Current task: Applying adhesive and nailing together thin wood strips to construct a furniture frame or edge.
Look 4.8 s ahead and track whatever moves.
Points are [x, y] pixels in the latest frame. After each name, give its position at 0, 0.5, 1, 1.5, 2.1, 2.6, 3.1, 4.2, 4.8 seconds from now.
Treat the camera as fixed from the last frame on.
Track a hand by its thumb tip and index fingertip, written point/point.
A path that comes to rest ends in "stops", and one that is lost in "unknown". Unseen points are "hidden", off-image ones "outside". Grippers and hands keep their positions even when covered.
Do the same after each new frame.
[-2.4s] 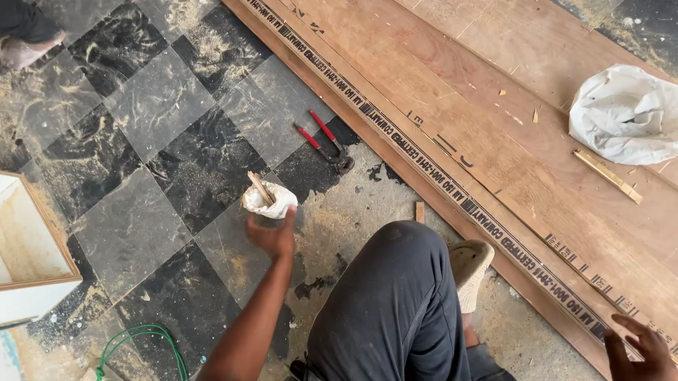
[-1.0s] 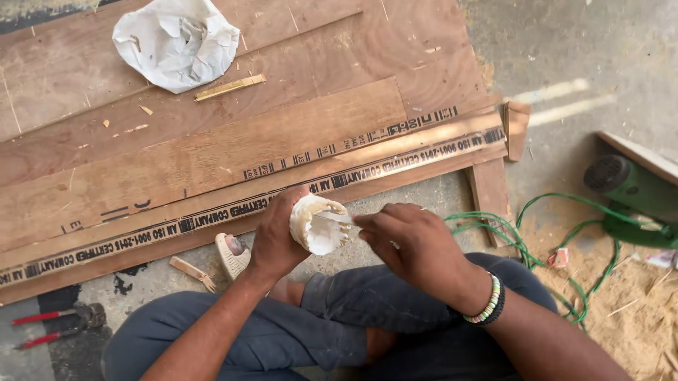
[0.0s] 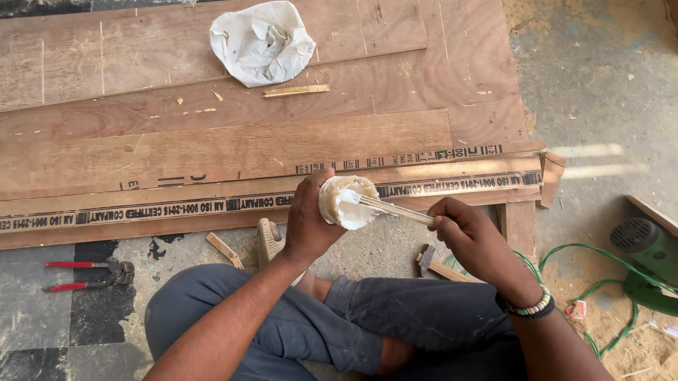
small white glue cup: [349, 202] [346, 194] [352, 201] [392, 237] stops
wooden glue applicator stick: [394, 210] [390, 204] [396, 195] [495, 138] [483, 166] [498, 155] [496, 152] [471, 159] [460, 161]
long thin wood strip: [233, 177] [233, 177] [233, 177] [233, 177] [260, 175] [284, 171] [292, 166] [319, 159] [324, 157]
left hand: [357, 216]/[330, 172] [356, 211]/[333, 170] [367, 223]/[345, 179] [386, 263]/[389, 217] [264, 184]/[256, 163] [286, 175]/[279, 167] [289, 172]/[282, 165] [324, 170]/[317, 160] [327, 169]/[317, 158]
right hand: [438, 219]/[431, 224] [414, 221]/[414, 213] [429, 206]/[406, 212] [517, 168]/[501, 167] [505, 184]/[500, 184] [520, 175]/[519, 169] [515, 172]/[514, 169] [492, 176]/[491, 170] [480, 179]/[481, 170]

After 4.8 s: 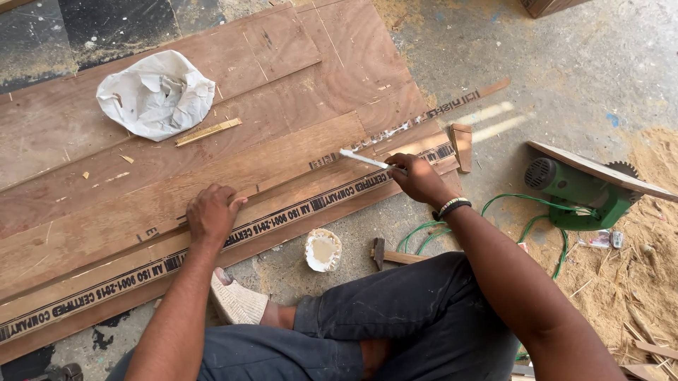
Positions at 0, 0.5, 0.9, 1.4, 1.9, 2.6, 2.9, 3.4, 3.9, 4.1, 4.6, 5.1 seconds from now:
wooden glue applicator stick: [368, 160] [362, 163] [348, 157] [348, 161] [348, 165] [375, 160] [371, 157] [358, 159] [382, 154] [381, 159] [361, 168] [354, 172]
long thin wood strip: [252, 190] [241, 201] [250, 191] [251, 190] [254, 191] [244, 197] [243, 199] [267, 189] [265, 187] [268, 186] [275, 183] [276, 185]
left hand: [248, 203]/[235, 196] [232, 213]/[219, 206] [253, 200]/[242, 193] [251, 201]/[240, 191] [252, 203]/[239, 194] [232, 212]/[217, 203] [216, 217]/[201, 215] [248, 205]/[233, 194] [248, 203]/[234, 196] [248, 207]/[231, 200] [251, 202]/[239, 195] [254, 205]/[242, 197]
right hand: [389, 171]/[388, 163] [383, 173]/[381, 164] [370, 171]/[369, 160] [370, 171]/[368, 166] [364, 182]/[372, 187] [391, 174]/[396, 181] [385, 175]/[395, 181] [373, 178]/[383, 183] [397, 167]/[397, 172] [398, 171]/[396, 180] [381, 175]/[380, 178] [373, 182]/[378, 180]

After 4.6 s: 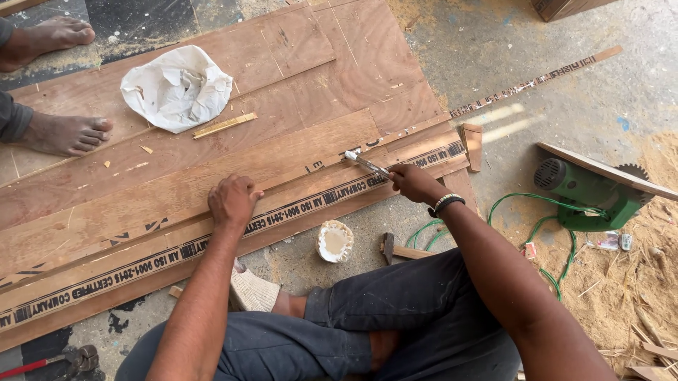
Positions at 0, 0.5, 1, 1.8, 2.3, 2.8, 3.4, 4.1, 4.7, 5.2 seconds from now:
wooden glue applicator stick: [371, 166] [364, 170] [358, 171] [356, 163] [355, 165] [354, 167] [353, 171] [354, 173] [370, 227] [324, 237]
long thin wood strip: [288, 177] [290, 179] [292, 177] [295, 178] stops
left hand: [263, 197]/[252, 190] [266, 200]/[254, 192] [261, 200]/[251, 194] [266, 196]/[254, 187] [274, 196]/[263, 183] [279, 193]/[268, 186] [267, 200]/[258, 188] [253, 199]/[246, 193] [259, 196]/[248, 188] [258, 196]/[248, 188]
right hand: [390, 173]/[389, 177] [382, 180]/[387, 179] [378, 182]/[382, 180] [377, 174]/[378, 188] [374, 176]/[375, 185] [370, 182]/[375, 184] [369, 187]/[374, 187] [372, 184]/[377, 181] [386, 229]/[381, 218] [334, 251]/[330, 249]

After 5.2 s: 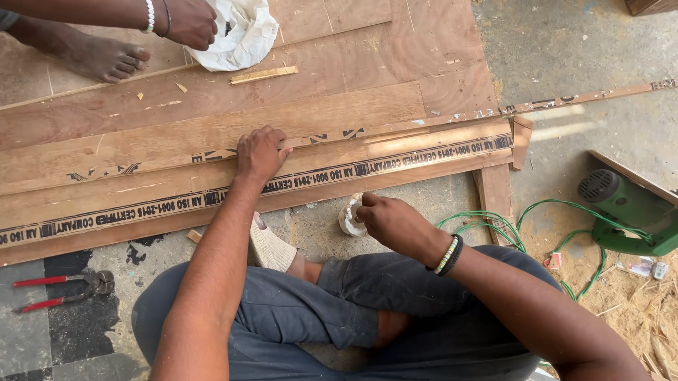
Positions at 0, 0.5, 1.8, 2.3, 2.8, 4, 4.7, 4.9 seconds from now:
wooden glue applicator stick: [358, 206] [393, 207] [421, 132] [399, 137] [391, 143] [386, 141] stops
long thin wood strip: [337, 135] [335, 137] [355, 131] [356, 133] [369, 135] [384, 134] [390, 136] [393, 133]
left hand: [292, 151]/[283, 141] [290, 152]/[281, 143] [293, 150]/[284, 136] [300, 153]/[292, 142] [281, 162]/[275, 149] [286, 165]/[277, 148] [288, 164]/[285, 150] [302, 158]/[300, 144]
right hand: [366, 222]/[362, 219] [421, 197]/[418, 193] [441, 145]/[440, 157] [421, 148]/[422, 160] [412, 155]/[413, 155] [408, 156]/[411, 152] stops

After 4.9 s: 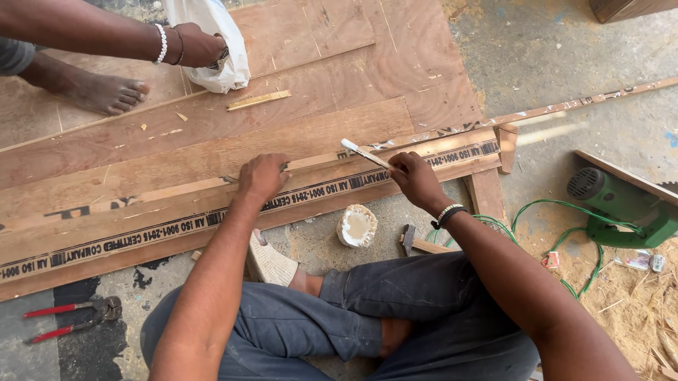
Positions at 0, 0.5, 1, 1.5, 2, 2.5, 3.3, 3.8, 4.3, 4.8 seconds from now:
wooden glue applicator stick: [368, 156] [362, 158] [364, 155] [363, 164] [361, 170] [364, 169] [355, 165] [360, 158] [384, 188] [353, 226]
long thin wood strip: [376, 146] [378, 147] [381, 147] [388, 143] [393, 142] [395, 140] [407, 140] [419, 138] [405, 140] [400, 139]
left hand: [291, 175]/[289, 162] [274, 181]/[269, 172] [266, 188]/[261, 174] [286, 183]/[280, 166] [300, 179]/[291, 163] [288, 184]/[291, 162] [260, 189]/[257, 176] [283, 182]/[274, 168] [273, 181]/[270, 169] [248, 194]/[235, 177]
right hand: [389, 171]/[393, 165] [384, 174]/[389, 167] [387, 168]/[389, 168] [385, 170]/[388, 186] [383, 176]/[387, 190] [384, 172]/[386, 184] [377, 181]/[380, 174] [384, 177]/[384, 167] [414, 187]/[416, 177] [357, 233]/[353, 224]

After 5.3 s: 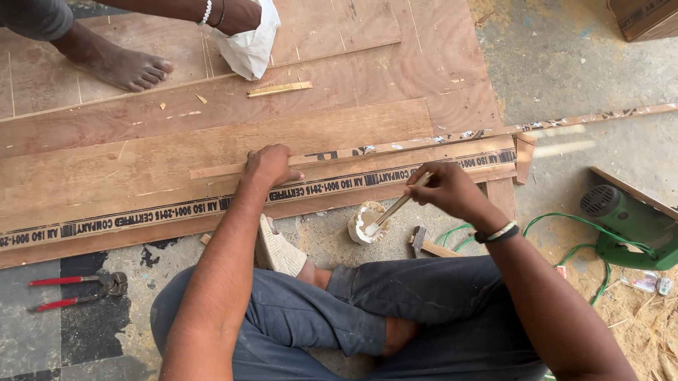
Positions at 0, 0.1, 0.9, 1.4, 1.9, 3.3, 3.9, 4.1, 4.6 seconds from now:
wooden glue applicator stick: [396, 205] [403, 201] [401, 207] [393, 161] [392, 153] [317, 179] [272, 177] [264, 183] [256, 187]
long thin wood strip: [436, 140] [436, 137] [446, 139] [458, 136] stops
left hand: [303, 179]/[291, 161] [302, 179]/[291, 160] [263, 177]/[240, 165] [258, 164]/[233, 167] [254, 152]/[223, 166] [246, 133]/[216, 129] [245, 124]/[223, 114] [245, 121]/[226, 114] [210, 97]/[209, 102]
right hand: [408, 191]/[411, 189] [426, 185]/[426, 184] [429, 206]/[423, 215] [416, 172]/[415, 178] [416, 170]/[408, 177] [326, 206]/[315, 207] [292, 206]/[287, 203] [280, 204]/[282, 201] [274, 199]/[276, 191]

